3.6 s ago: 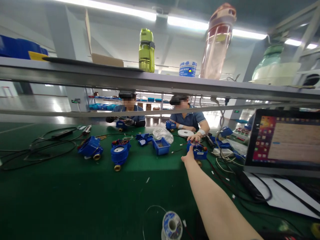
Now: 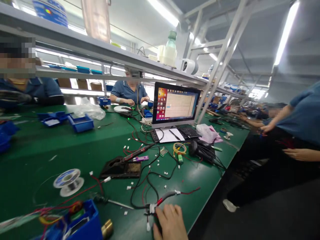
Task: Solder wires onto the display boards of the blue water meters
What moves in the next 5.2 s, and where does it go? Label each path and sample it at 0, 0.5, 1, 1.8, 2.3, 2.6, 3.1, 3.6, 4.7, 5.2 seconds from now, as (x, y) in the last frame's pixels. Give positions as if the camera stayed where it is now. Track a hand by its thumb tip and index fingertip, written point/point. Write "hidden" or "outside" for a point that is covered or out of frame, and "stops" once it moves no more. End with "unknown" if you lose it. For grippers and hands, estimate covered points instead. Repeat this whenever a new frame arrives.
green display board: hidden hidden hidden outside outside outside outside outside outside (84, 221)

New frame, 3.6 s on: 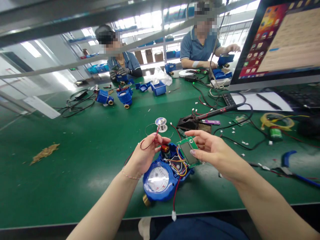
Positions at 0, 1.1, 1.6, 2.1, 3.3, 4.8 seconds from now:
green display board: (190, 151) (201, 160) (191, 143) (191, 143) (196, 166) (189, 160)
black and red soldering iron: (216, 111) (216, 111) (216, 111) hidden (216, 167) (258, 181)
red and black wire with white plug: (175, 197) hidden (198, 191) (189, 169) (170, 198) (188, 214)
left hand: (157, 135)/(160, 144) (196, 198)/(192, 201) (197, 183)/(185, 165) (188, 176)/(187, 182) (174, 163)/(172, 166) (189, 175)/(190, 180)
right hand: (190, 153)/(185, 135) (198, 161)/(196, 145) (200, 114)/(197, 116) unknown

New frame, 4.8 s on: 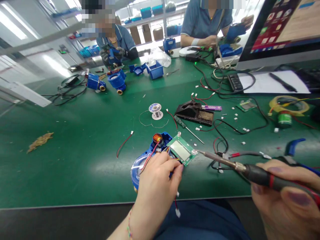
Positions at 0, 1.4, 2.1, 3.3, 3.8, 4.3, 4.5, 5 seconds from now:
black and red soldering iron: (260, 176) (234, 189) hidden (241, 189) (242, 188) (248, 180) (248, 168) (242, 163)
red and black wire with white plug: (176, 205) (178, 177) (179, 177) (182, 169) (183, 170) (184, 175) (184, 175) (186, 176)
left hand: (180, 165)/(182, 171) (177, 164)/(181, 174) (177, 166)/(181, 172) (178, 169)/(181, 174) (177, 169)/(181, 175) (177, 174)/(181, 180) stops
right hand: (281, 180)/(273, 174) (242, 191)/(244, 188) unknown

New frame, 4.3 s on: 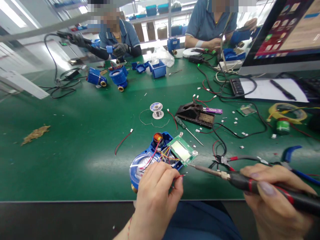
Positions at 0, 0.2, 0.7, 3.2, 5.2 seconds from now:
blue water meter: (151, 159) (151, 159) (151, 159) hidden (157, 144)
green display board: (182, 150) (182, 150) (182, 150) hidden (185, 141)
black and red soldering iron: (247, 184) (248, 172) (243, 166) (259, 155) hidden
red and black wire with white plug: (182, 175) (183, 176) (185, 178) (170, 87) (170, 87)
right hand: (255, 180)/(256, 181) (248, 163)/(248, 169) (241, 157)/(243, 165) (261, 145)/(257, 151) unknown

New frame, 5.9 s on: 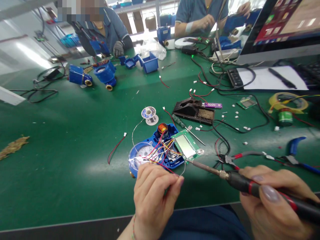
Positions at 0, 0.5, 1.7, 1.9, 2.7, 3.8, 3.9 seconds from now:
black and red soldering iron: (247, 185) (245, 184) (246, 183) (251, 182) (281, 106) (223, 97) (223, 97)
left hand: (177, 177)/(179, 183) (178, 176)/(180, 183) (177, 177)/(179, 183) (169, 183)/(172, 189) (175, 187)/(181, 174) (164, 103)/(164, 102) (207, 121)/(213, 117)
right hand: (257, 184)/(260, 184) (256, 184)/(259, 184) (258, 181)/(260, 182) (265, 182)/(266, 180) (252, 96)/(256, 104) (255, 190)/(243, 150) (255, 185)/(242, 155)

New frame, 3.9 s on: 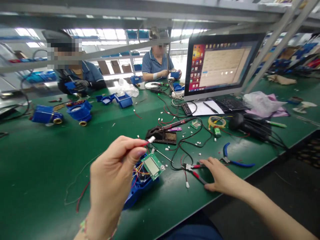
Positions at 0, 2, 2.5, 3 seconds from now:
red and black cutting pliers: (197, 172) (270, 127) (232, 152) (198, 174)
right hand: (210, 187)/(199, 164) (278, 128)/(254, 127) unknown

